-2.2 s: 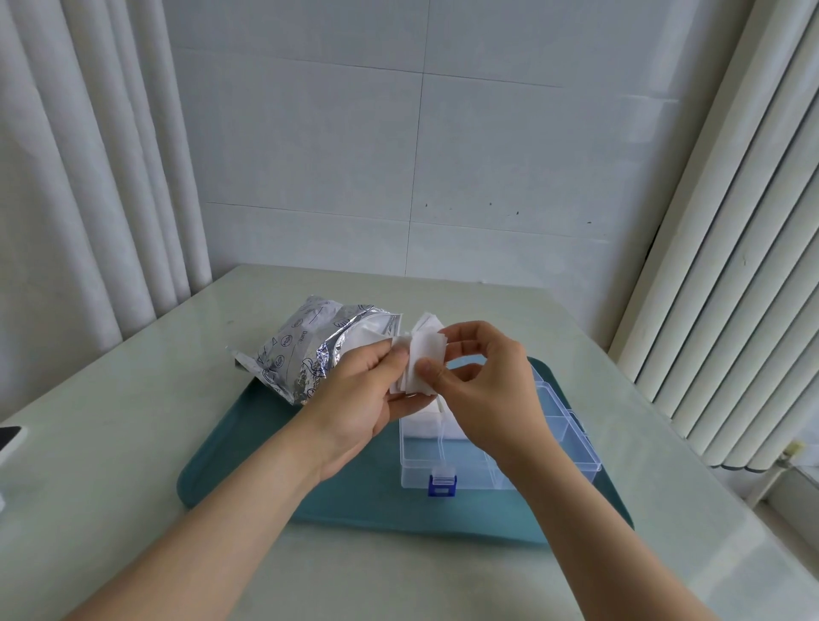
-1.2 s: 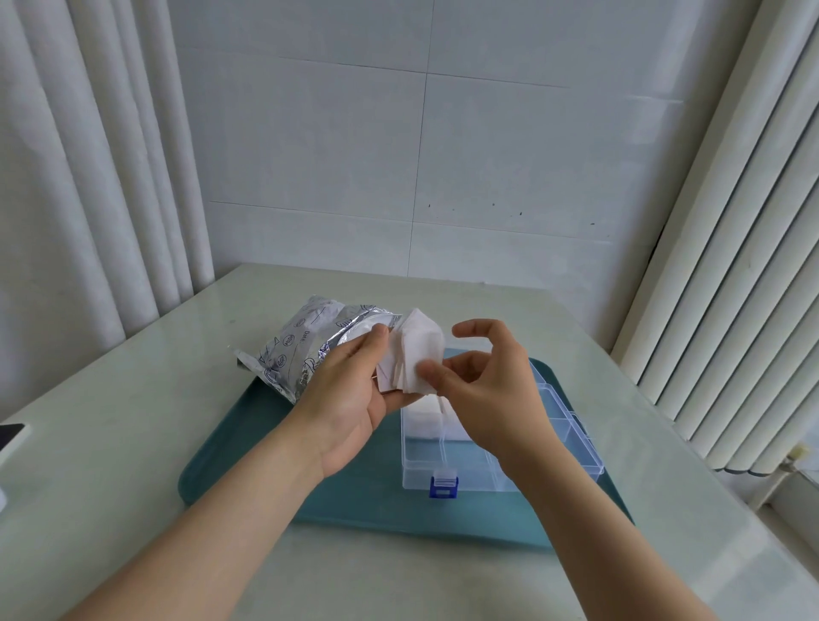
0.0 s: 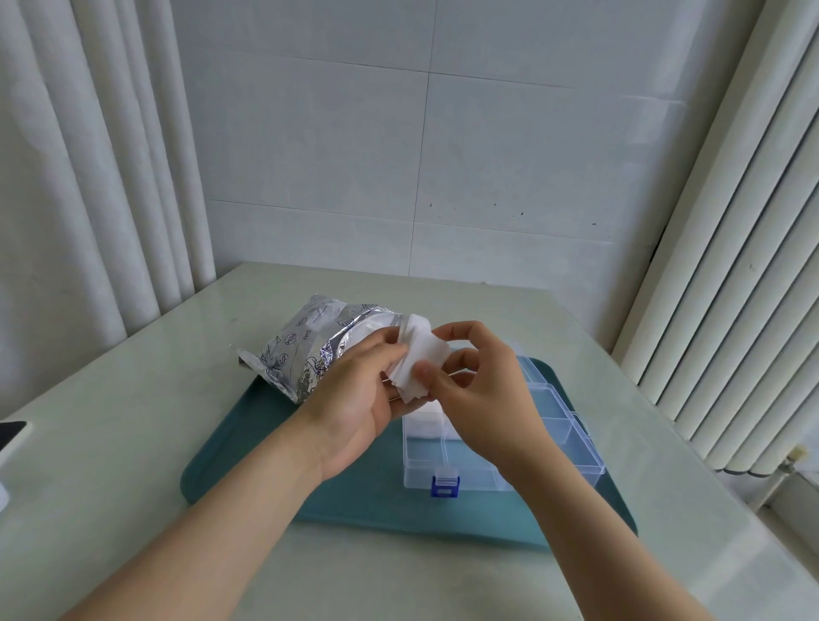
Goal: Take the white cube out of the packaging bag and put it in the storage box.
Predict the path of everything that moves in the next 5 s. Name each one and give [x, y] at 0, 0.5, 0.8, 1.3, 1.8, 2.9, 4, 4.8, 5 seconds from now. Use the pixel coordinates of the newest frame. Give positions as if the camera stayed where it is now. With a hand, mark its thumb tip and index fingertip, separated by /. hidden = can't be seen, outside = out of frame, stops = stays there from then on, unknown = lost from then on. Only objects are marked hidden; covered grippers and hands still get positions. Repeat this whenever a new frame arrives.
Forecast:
stack of white square pads: [417, 357] [419, 358] [424, 362] [437, 357] [422, 363] [415, 351] [502, 399] hidden hidden
left hand: [405, 345]/[429, 336] [388, 337]/[416, 344] [404, 344]/[437, 355] [407, 361]/[409, 358] [390, 342]/[423, 352] [419, 357]/[426, 329] [499, 463]/[484, 406] [489, 448]/[484, 418] [411, 378]/[428, 367]
right hand: [421, 365]/[434, 339] [437, 367]/[443, 353] [435, 358]/[445, 337] [454, 361]/[447, 342] [427, 365]/[430, 325] [427, 344]/[412, 351] [503, 384]/[510, 367] [513, 409]/[499, 414] [493, 390]/[473, 389]

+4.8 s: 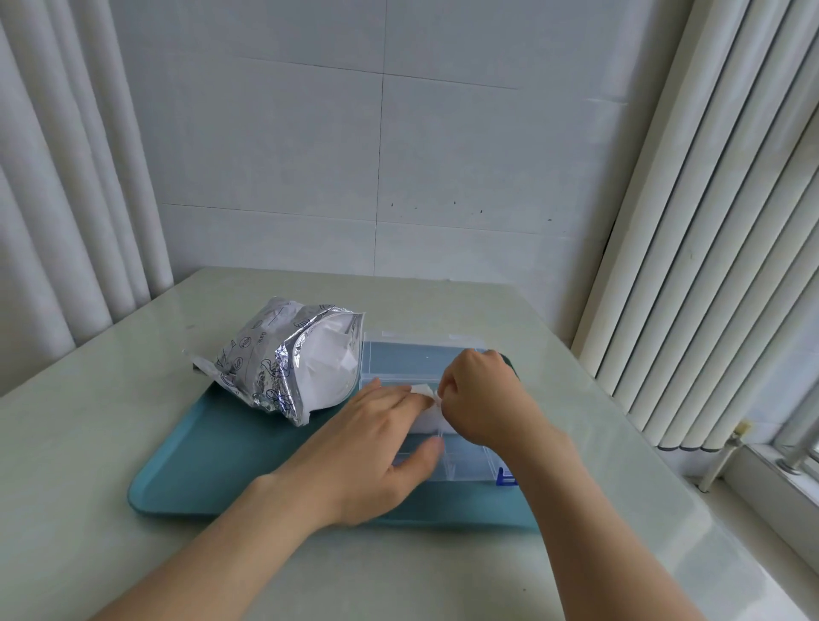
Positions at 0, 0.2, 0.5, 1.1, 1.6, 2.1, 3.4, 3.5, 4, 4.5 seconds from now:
stack of white square pads: hidden hidden hidden hidden hidden [348, 328] [346, 348] [349, 340] [345, 341] [349, 358]
left hand: [438, 435]/[437, 408] [364, 373]/[381, 362] [311, 358]/[297, 313] [271, 339]/[293, 308] [300, 343]/[300, 319] [270, 352]/[286, 320] [303, 367]/[290, 331] [302, 365]/[289, 324] [312, 365]/[316, 351] [323, 371]/[331, 343]
right hand: [467, 398]/[456, 404] [447, 381]/[429, 382] [398, 376]/[387, 359] [332, 347]/[339, 319] [332, 361]/[330, 346] [361, 341]/[367, 340] [351, 349]/[338, 335] [355, 344]/[341, 326] [370, 342]/[348, 334] [368, 350]/[350, 352]

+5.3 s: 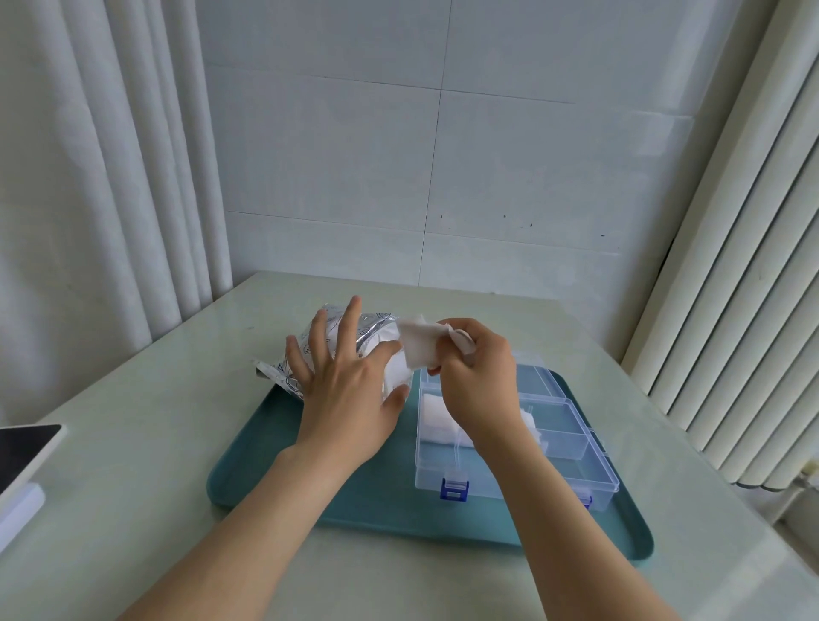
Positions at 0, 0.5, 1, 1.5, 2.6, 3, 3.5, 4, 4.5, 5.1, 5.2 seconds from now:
stack of white square pads: [425, 343] [422, 320] [415, 348] [418, 346] [415, 340] [413, 336] [424, 345] [426, 352] [421, 353] [411, 352] [412, 347]
left hand: [402, 389]/[395, 353] [412, 330]/[393, 302] [400, 339]/[414, 342] [414, 349]/[410, 337] [405, 343]/[404, 330] [417, 335]/[417, 324] [428, 350]/[434, 334] [427, 357]/[431, 350] [411, 355]/[417, 337] [399, 343]/[416, 344] [385, 346]/[403, 337]
right hand: [453, 347]/[431, 336] [440, 328]/[426, 333] [444, 348]/[426, 329] [446, 329]/[441, 347] [473, 324]/[468, 328] [449, 334]/[447, 334] [462, 328]/[464, 324] [461, 334]/[448, 326] [460, 345]/[458, 322] [455, 343]/[453, 349] [460, 338]/[458, 337]

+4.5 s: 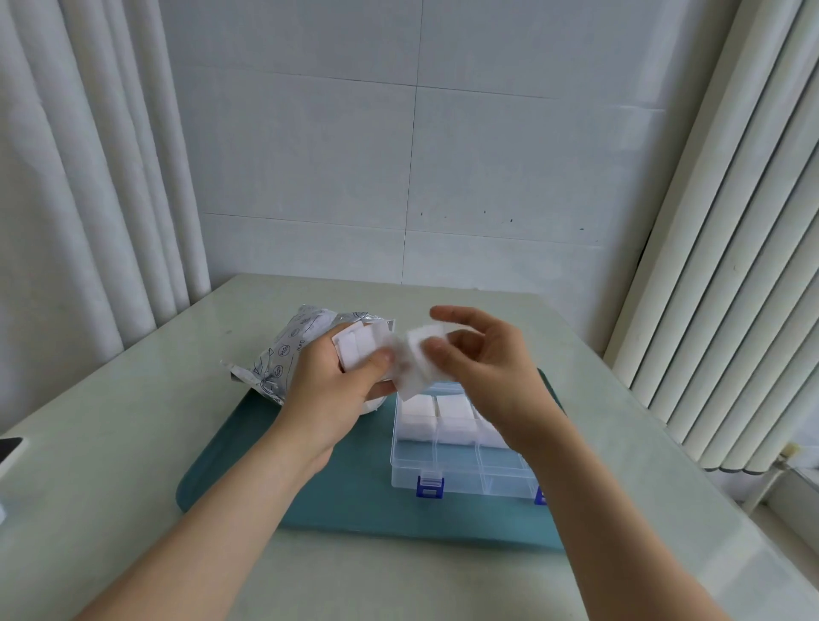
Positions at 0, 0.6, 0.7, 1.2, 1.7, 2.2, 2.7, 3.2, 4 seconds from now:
stack of white square pads: [394, 352] [384, 351] [385, 346] [396, 351] [390, 356] [397, 367] [407, 358] [412, 362] [395, 341]
left hand: [384, 354]/[390, 336] [372, 342]/[389, 343] [358, 346]/[377, 336] [396, 346]/[403, 333] [397, 356]/[404, 346] [401, 367]/[405, 354] [393, 361]/[398, 348] [406, 357]/[430, 356] [372, 338]/[391, 333]
right hand: [433, 343]/[430, 319] [428, 341]/[426, 346] [432, 336]/[431, 335] [422, 336]/[427, 322] [411, 351]/[401, 333] [418, 347]/[425, 350] [438, 335]/[441, 335] [418, 354]/[422, 346] [444, 333]/[428, 330]

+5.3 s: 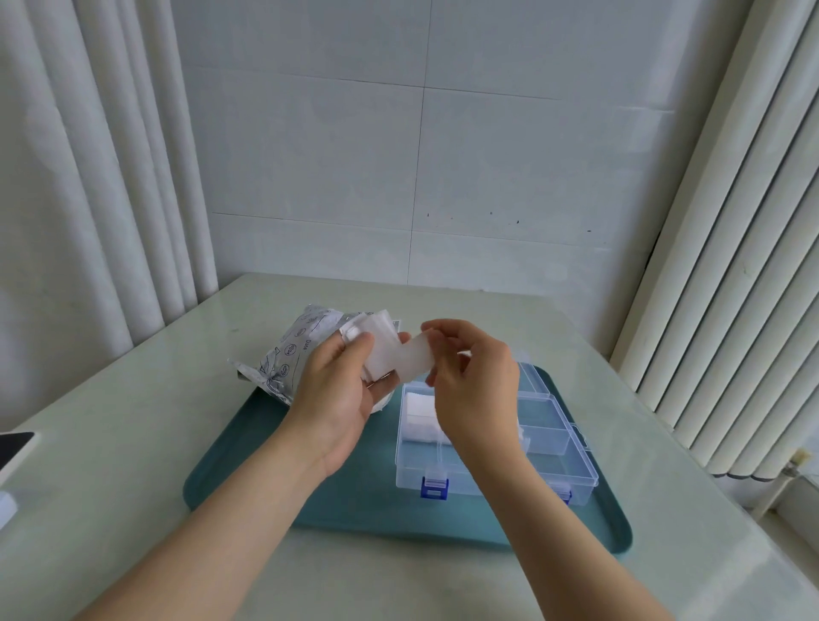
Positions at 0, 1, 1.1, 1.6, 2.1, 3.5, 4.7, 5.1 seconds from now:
stack of white square pads: [385, 347] [397, 352] [399, 352] [472, 334] [539, 390] hidden [544, 429] [544, 429]
left hand: [370, 341]/[394, 330] [402, 364]/[417, 335] [400, 363]/[420, 334] [404, 378]/[420, 345] [515, 461]/[503, 406] [519, 474]/[508, 408] [313, 356]/[334, 318] [327, 344]/[339, 329]
right hand: [441, 334]/[421, 330] [426, 347]/[408, 350] [431, 349]/[409, 350] [473, 333]/[476, 308] [561, 381]/[537, 358] [552, 403]/[545, 409] [369, 377]/[375, 335] [358, 379]/[356, 348]

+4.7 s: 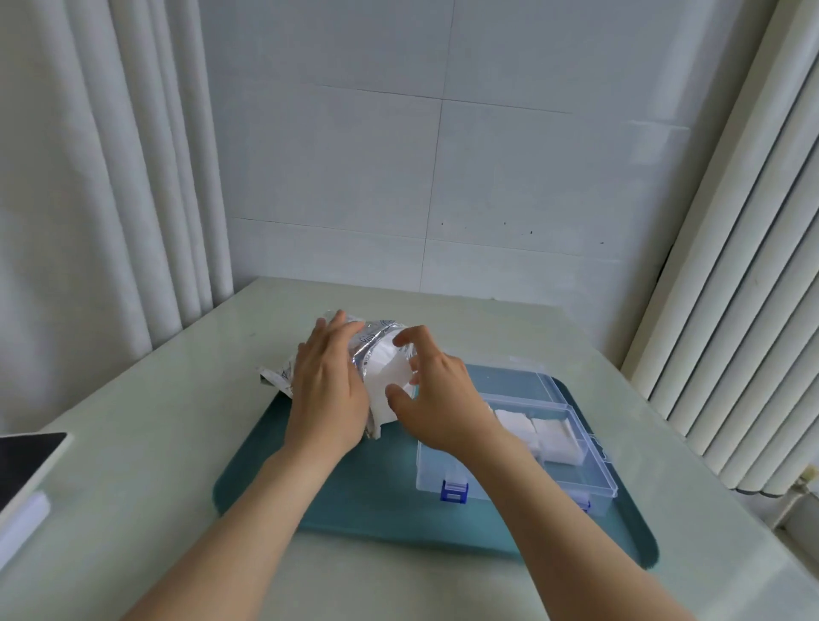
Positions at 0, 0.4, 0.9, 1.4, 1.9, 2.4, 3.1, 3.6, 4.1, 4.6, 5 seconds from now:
few thin white square pads: hidden hidden hidden hidden [388, 384] [405, 348] [453, 372] [443, 376] [459, 374] stops
left hand: [335, 363]/[356, 326] [351, 352]/[361, 336] [368, 354]/[362, 341] [353, 351]/[361, 337] [357, 358]/[363, 338] [353, 367]/[358, 340] [428, 362]/[438, 360] [422, 362]/[429, 368] [438, 369]/[452, 359] [437, 374]/[459, 364] [446, 364]/[465, 368]
right hand: [392, 385]/[398, 344] [379, 387]/[377, 356] [396, 375]/[380, 373] [372, 396]/[375, 350] [379, 396]/[382, 391] [413, 355]/[424, 375] [445, 357]/[452, 352] [470, 342]/[475, 363] [472, 338]/[482, 338] [470, 342]/[472, 359] [459, 346]/[466, 363]

